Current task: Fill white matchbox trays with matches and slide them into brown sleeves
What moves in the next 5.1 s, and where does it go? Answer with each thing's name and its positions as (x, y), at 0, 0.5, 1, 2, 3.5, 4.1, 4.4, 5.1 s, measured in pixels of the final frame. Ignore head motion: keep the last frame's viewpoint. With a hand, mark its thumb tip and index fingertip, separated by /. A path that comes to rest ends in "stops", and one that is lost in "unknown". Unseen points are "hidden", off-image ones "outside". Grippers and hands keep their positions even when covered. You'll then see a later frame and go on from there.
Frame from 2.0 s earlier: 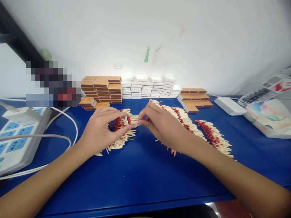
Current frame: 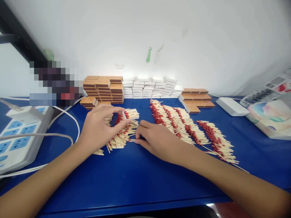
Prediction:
white matchbox tray: (131, 114) (134, 119) (138, 123) (130, 112) (139, 123) (140, 125) stops
red-tipped match: (134, 141) (138, 122) (138, 118) hidden hidden hidden hidden hidden
red-tipped match: hidden hidden hidden (135, 135) (139, 120) hidden hidden hidden
left hand: (129, 120)/(125, 112) (134, 125)/(130, 115) (136, 129)/(133, 117) (128, 117)/(124, 110) (136, 130)/(134, 117) (137, 131)/(136, 121) (136, 130)/(136, 120) (137, 132)/(136, 121)
right hand: (136, 140)/(139, 139) (143, 120)/(145, 122) (145, 117)/(145, 120) (142, 136)/(143, 138) (146, 121)/(144, 122) (146, 121)/(145, 123) (145, 121)/(144, 124) (143, 124)/(144, 124)

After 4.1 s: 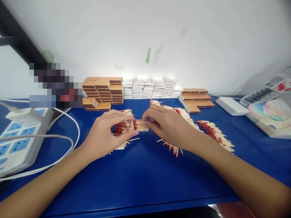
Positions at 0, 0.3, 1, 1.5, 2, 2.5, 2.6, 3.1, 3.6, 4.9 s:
white matchbox tray: (140, 126) (140, 126) (141, 127) (140, 124) (140, 125) (140, 125) (140, 125) (139, 124) (140, 125) (133, 115)
left hand: (137, 132)/(136, 121) (136, 131)/(136, 121) (138, 133)/(137, 122) (136, 131)/(134, 119) (137, 131)/(135, 120) (137, 131)/(134, 118) (137, 131)/(134, 118) (137, 132)/(135, 119) (137, 131)/(134, 120) (131, 121)/(127, 112)
right hand: (146, 121)/(146, 124) (146, 122)/(144, 124) (143, 124)/(145, 125) (145, 121)/(145, 121) (143, 124)/(145, 125) (145, 121)/(148, 123) (144, 122)/(146, 125) (145, 125)/(142, 127) (145, 123)/(147, 125) (139, 133)/(139, 135)

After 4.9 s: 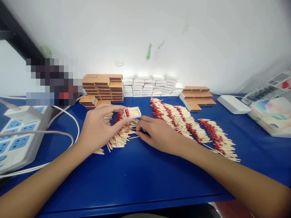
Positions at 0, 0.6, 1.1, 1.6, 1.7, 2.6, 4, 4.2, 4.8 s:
white matchbox tray: (133, 113) (134, 117) (134, 116) (132, 113) (132, 113) (140, 123) (132, 112) (131, 111) (133, 115)
left hand: (130, 119)/(126, 110) (133, 123)/(129, 112) (132, 123)/(129, 111) (130, 118)/(126, 110) (130, 118)/(126, 111) (136, 129)/(135, 117) (130, 119)/(126, 109) (129, 117)/(125, 108) (131, 121)/(127, 112)
right hand: (139, 131)/(139, 133) (148, 121)/(149, 122) (144, 118)/(145, 119) (137, 132)/(137, 134) (136, 132)/(137, 134) (145, 119)/(146, 121) (143, 119)/(144, 121) (137, 137)/(137, 134) (134, 137)/(133, 136)

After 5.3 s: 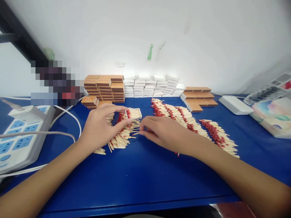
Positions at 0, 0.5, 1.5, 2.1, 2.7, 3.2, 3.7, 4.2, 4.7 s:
white matchbox tray: (134, 114) (139, 121) (141, 124) (143, 128) (144, 128) (143, 128) (143, 129) (141, 124) (140, 123)
red-tipped match: (137, 133) (141, 120) hidden hidden hidden hidden hidden hidden hidden
left hand: (133, 121)/(128, 112) (136, 127)/(134, 115) (138, 130)/(136, 118) (139, 133)/(138, 122) (140, 134)/(139, 122) (140, 134)/(139, 122) (140, 135)/(140, 124) (139, 129)/(136, 119) (139, 128)/(135, 118)
right hand: (142, 132)/(144, 134) (147, 120)/(149, 122) (144, 121)/(147, 123) (150, 121)/(136, 125) (145, 123)/(143, 124) (143, 124)/(145, 125) (148, 126)/(137, 132) (150, 126)/(138, 129) (151, 121)/(137, 120)

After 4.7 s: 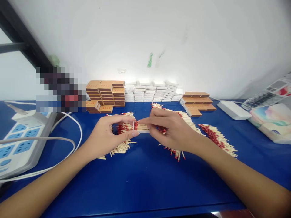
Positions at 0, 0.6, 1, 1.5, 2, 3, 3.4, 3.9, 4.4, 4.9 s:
white matchbox tray: (141, 127) (141, 126) (142, 127) (141, 125) (140, 119) (142, 116) (143, 117) (142, 124) stops
brown matchbox sleeve: (92, 104) (92, 104) (92, 104) (92, 104) (94, 104) (97, 104) (118, 116) (125, 125) stops
left hand: (140, 133)/(136, 122) (139, 132)/(135, 122) (140, 133)/(136, 122) (139, 131)/(135, 121) (117, 106)/(111, 98) (107, 101)/(104, 101) (127, 123)/(120, 114) (133, 139)/(128, 121) (135, 138)/(129, 122) (135, 136)/(129, 120)
right hand: (152, 126)/(138, 125) (148, 122)/(149, 125) (147, 124)/(147, 125) (144, 118)/(147, 114) (142, 126)/(143, 118) (144, 123)/(146, 116) (147, 125)/(144, 116) (145, 131)/(141, 120) (144, 128)/(142, 119) (141, 128)/(142, 120)

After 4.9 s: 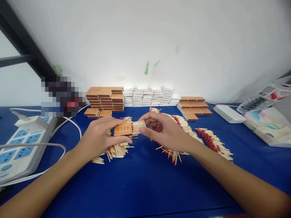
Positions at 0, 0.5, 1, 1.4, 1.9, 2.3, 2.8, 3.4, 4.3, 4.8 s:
white matchbox tray: (138, 128) (142, 127) (137, 122) hidden hidden hidden hidden hidden hidden hidden
brown matchbox sleeve: (123, 129) (127, 130) (124, 126) (127, 131) (127, 130) (126, 131) (131, 131) (201, 99) (198, 114) (196, 113)
left hand: (132, 140)/(127, 125) (133, 140)/(131, 121) (132, 135)/(125, 120) (134, 136)/(126, 124) (133, 137)/(127, 122) (134, 145)/(126, 116) (133, 148)/(129, 115) (127, 130)/(127, 121) (125, 127)/(125, 123) (124, 127)/(125, 123)
right hand: (138, 133)/(139, 125) (136, 127)/(137, 126) (146, 116)/(143, 108) (135, 136)/(135, 119) (129, 141)/(130, 116) (133, 144)/(124, 128) (136, 137)/(128, 125) (203, 101)/(203, 98) (202, 120)/(205, 114) (184, 115)/(195, 103)

